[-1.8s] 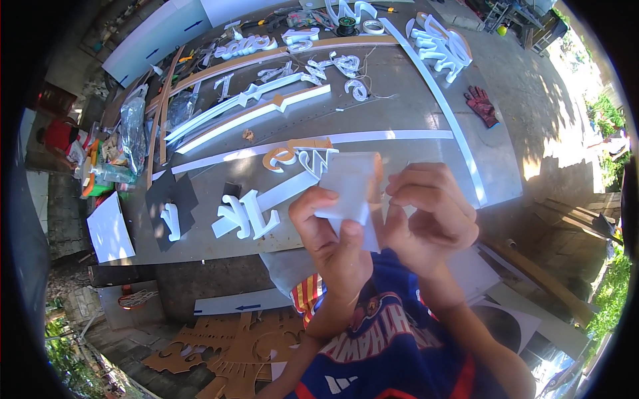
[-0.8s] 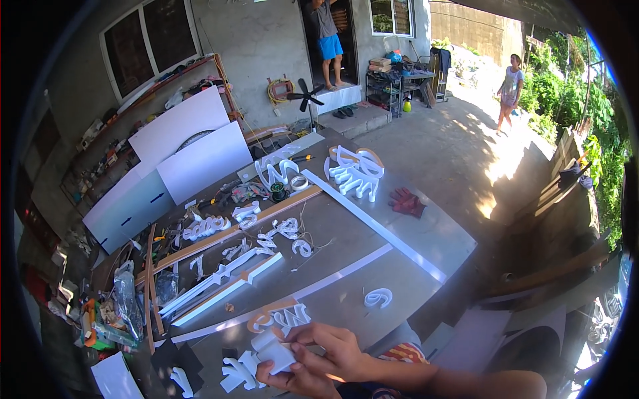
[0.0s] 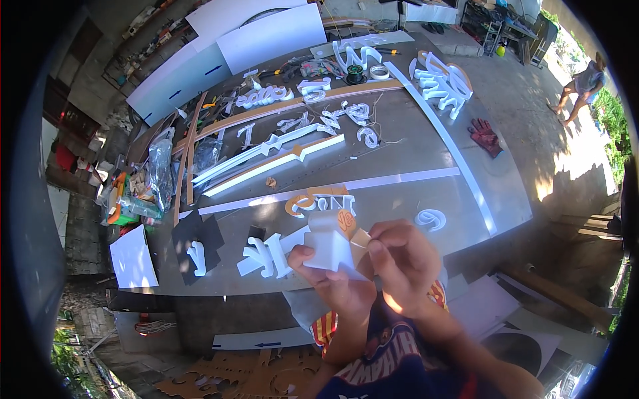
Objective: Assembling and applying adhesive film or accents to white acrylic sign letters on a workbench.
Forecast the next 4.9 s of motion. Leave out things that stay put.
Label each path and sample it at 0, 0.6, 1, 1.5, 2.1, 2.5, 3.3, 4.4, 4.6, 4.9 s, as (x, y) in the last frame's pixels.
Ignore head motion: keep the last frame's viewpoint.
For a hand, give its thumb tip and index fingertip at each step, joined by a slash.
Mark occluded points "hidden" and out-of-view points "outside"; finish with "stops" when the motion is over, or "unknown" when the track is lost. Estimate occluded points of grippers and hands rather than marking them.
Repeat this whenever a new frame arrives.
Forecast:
white acrylic letter: (330, 245) (335, 238) (333, 238) (323, 237) (314, 255) (324, 255) (309, 253) stops
brown protective backing paper: (354, 234) (360, 227) (358, 228) (348, 230) (334, 238) (349, 238) (330, 244) stops
left hand: (335, 271)/(306, 246) (330, 268)/(308, 238) (325, 267)/(305, 238) (315, 261)/(298, 236) (345, 262)/(294, 273) (354, 263)/(303, 271) (313, 277)/(277, 256) (312, 274)/(278, 255) (312, 272)/(276, 255) (317, 271)/(276, 263)
right hand: (373, 246)/(376, 243) (376, 234)/(381, 234) (374, 229)/(381, 230) (365, 229)/(367, 226) (358, 266)/(356, 253) (367, 257)/(370, 255) (363, 284)/(363, 265) (366, 284)/(367, 271) (367, 280)/(364, 268) (370, 279)/(369, 263)

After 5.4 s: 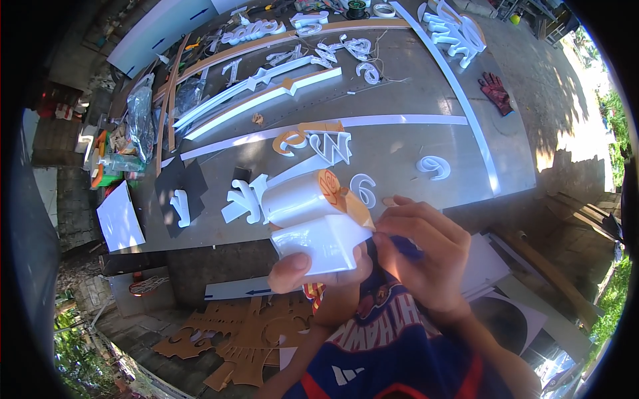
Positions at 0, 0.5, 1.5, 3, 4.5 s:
white acrylic letter: (312, 222) (321, 217) (305, 197) (319, 170) (347, 174)
brown protective backing paper: (348, 199) (362, 200) (345, 181) (359, 166) (390, 176)
left hand: (302, 248)/(263, 201) (262, 245)/(317, 178) (332, 221)/(272, 207) (330, 195)/(280, 168) (363, 200)/(307, 159)

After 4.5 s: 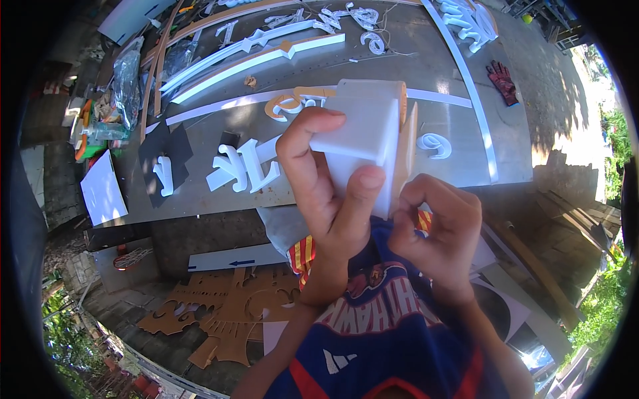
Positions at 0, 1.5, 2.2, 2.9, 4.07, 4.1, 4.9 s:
white acrylic letter: (364, 138) (391, 165) (363, 155) (356, 154) (347, 177) (348, 177) (335, 196)
brown protective backing paper: (405, 148) (422, 186) (421, 168) (414, 172) (393, 210) (393, 210) (398, 191)
left hand: (381, 171)/(314, 116) (384, 161)/(381, 118) (322, 154)/(328, 103) (309, 164)/(318, 104) (363, 227)/(293, 180) (367, 227)/(298, 185) (265, 209)/(327, 146)
right hand: (395, 213)/(403, 204) (447, 209)/(460, 207) (447, 219)/(457, 210) (432, 224)/(442, 221) (395, 159)/(410, 140) (396, 158)/(410, 141) (393, 201)/(400, 189)

